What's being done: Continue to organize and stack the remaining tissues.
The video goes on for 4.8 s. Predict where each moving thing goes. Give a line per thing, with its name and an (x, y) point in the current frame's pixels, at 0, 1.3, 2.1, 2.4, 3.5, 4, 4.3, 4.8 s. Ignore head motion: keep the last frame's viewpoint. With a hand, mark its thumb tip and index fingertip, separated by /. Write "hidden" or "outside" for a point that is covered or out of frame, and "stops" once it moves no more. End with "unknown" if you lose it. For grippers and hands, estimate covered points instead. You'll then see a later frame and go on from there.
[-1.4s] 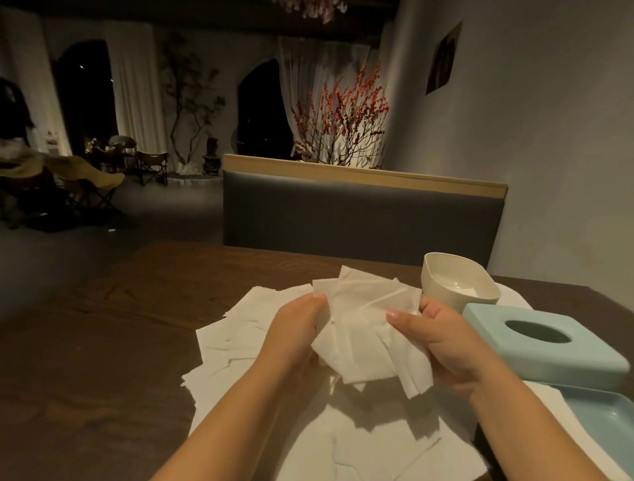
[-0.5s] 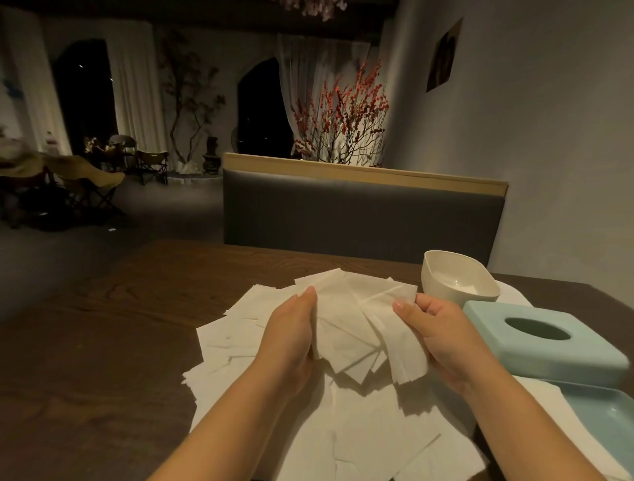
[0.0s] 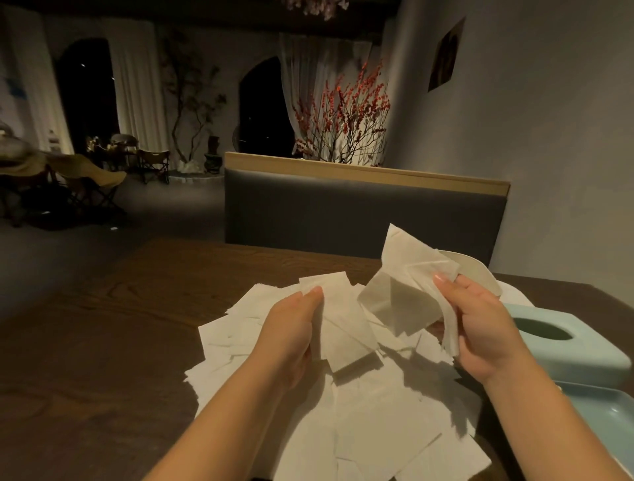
bunch of white tissues: (381, 307) (372, 347) (370, 337) (368, 333) (369, 332) (370, 321) (423, 360) outside
left hand: (318, 286)/(323, 302) (344, 331)/(363, 345) (346, 313)/(368, 327) (352, 298)/(375, 308) (363, 300)/(376, 309) (344, 296)/(352, 292) (395, 346)/(389, 321) outside/(478, 404)
right hand: (432, 274)/(425, 264) (410, 305)/(411, 309) (424, 273)/(432, 259) (372, 302)/(386, 292) (381, 298)/(378, 316) (366, 339)/(369, 323) (433, 363)/(427, 345) outside/(529, 459)

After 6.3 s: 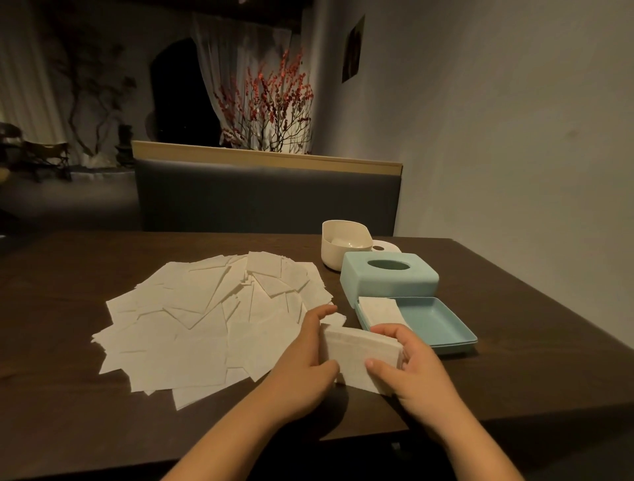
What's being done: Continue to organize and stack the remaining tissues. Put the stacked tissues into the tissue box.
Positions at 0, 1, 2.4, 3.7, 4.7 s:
bunch of white tissues: (361, 355) (414, 292) (377, 308) stops
left hand: (341, 359)/(341, 303) (359, 270)/(362, 263) (335, 277)/(337, 281) (187, 249)/(191, 247) (187, 221)/(223, 241)
right hand: (365, 362)/(366, 333) (409, 286)/(405, 279) (343, 280)/(337, 276) (216, 286)/(196, 279) (251, 238)/(257, 238)

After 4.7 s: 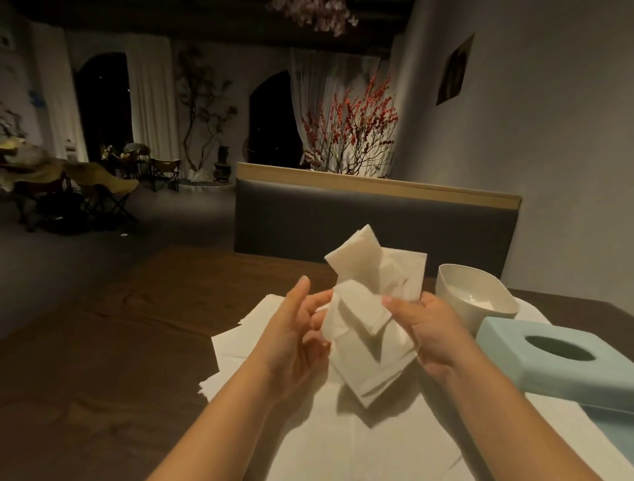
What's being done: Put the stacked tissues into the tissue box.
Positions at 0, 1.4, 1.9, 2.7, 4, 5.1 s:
bunch of white tissues: (371, 315) (367, 337) (361, 330) (365, 344) (354, 337) (354, 338)
left hand: (315, 275)/(346, 297) (358, 314)/(341, 299) (311, 284)/(310, 280) (356, 304)/(361, 311) (334, 292)/(333, 295) (339, 305)/(350, 312)
right hand: (378, 296)/(381, 294) (363, 328)/(361, 306) (381, 317)/(380, 300) (372, 304)/(371, 291) (358, 315)/(368, 304) (366, 308)/(364, 297)

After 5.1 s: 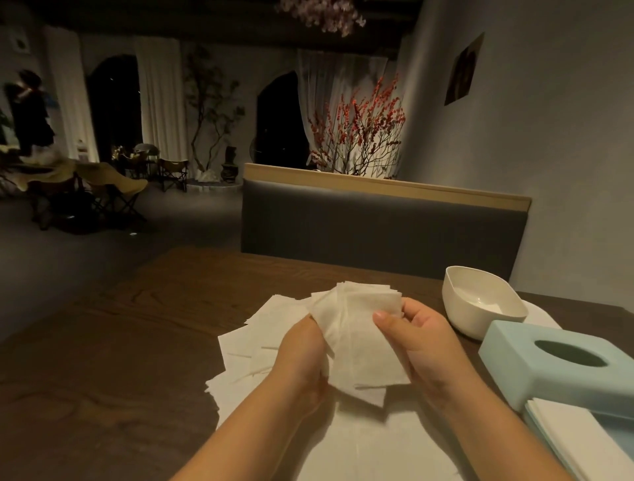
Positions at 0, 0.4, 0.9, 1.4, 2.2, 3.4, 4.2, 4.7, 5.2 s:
bunch of white tissues: (361, 339) (360, 340) (366, 353) (378, 334) outside outside outside outside outside
left hand: (345, 306)/(357, 313) (335, 299)/(355, 306) (369, 316)/(379, 322) (368, 309)/(375, 315) outside/(529, 412) outside/(533, 445) outside/(573, 451) outside/(564, 454) outside/(574, 456)
right hand: (372, 309)/(371, 298) (374, 310)/(375, 304) (374, 299)/(367, 297) (381, 353)/(385, 359) outside/(547, 476) outside outside outside outside

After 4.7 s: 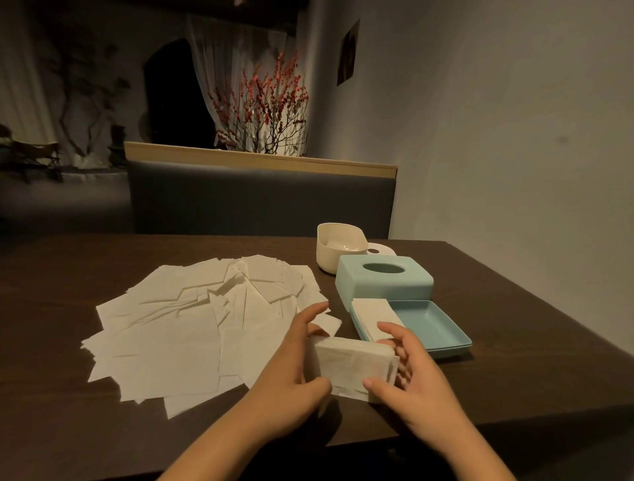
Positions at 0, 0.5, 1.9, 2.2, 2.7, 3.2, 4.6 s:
bunch of white tissues: (353, 367) (355, 360) (375, 313) (338, 288) (318, 288) (320, 292) (379, 290)
left hand: (335, 374)/(334, 303) (332, 361)/(338, 303) (361, 277)/(369, 280) (339, 272)/(351, 273) (314, 266)/(333, 276) (316, 268)/(335, 280) (369, 266)/(373, 271)
right hand: (363, 386)/(372, 327) (371, 370)/(372, 328) (367, 313)/(360, 305) (342, 285)/(357, 271) (331, 304)/(321, 303) (329, 310)/(324, 311) (380, 283)/(378, 280)

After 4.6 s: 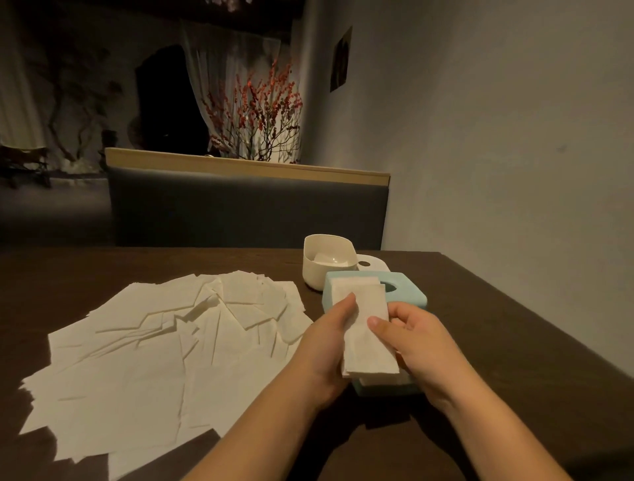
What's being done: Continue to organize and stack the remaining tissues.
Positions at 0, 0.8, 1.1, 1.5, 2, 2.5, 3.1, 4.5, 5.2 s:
bunch of white tissues: (365, 327) (374, 349) (375, 348) (376, 351) (353, 350) stops
left hand: (355, 295)/(360, 300) (347, 318)/(340, 299) (354, 312)/(343, 299) (345, 313)/(350, 313) (308, 289)/(321, 287) (160, 277)/(175, 277) (129, 269)/(155, 271) (185, 294)/(201, 291) (169, 286)/(188, 282)
right hand: (367, 315)/(365, 311) (360, 347)/(363, 329) (361, 386)/(358, 320) (358, 382)/(360, 325) (311, 303)/(300, 295) (203, 302)/(188, 273) (184, 310)/(171, 297) (213, 302)/(219, 297) (229, 275)/(228, 285)

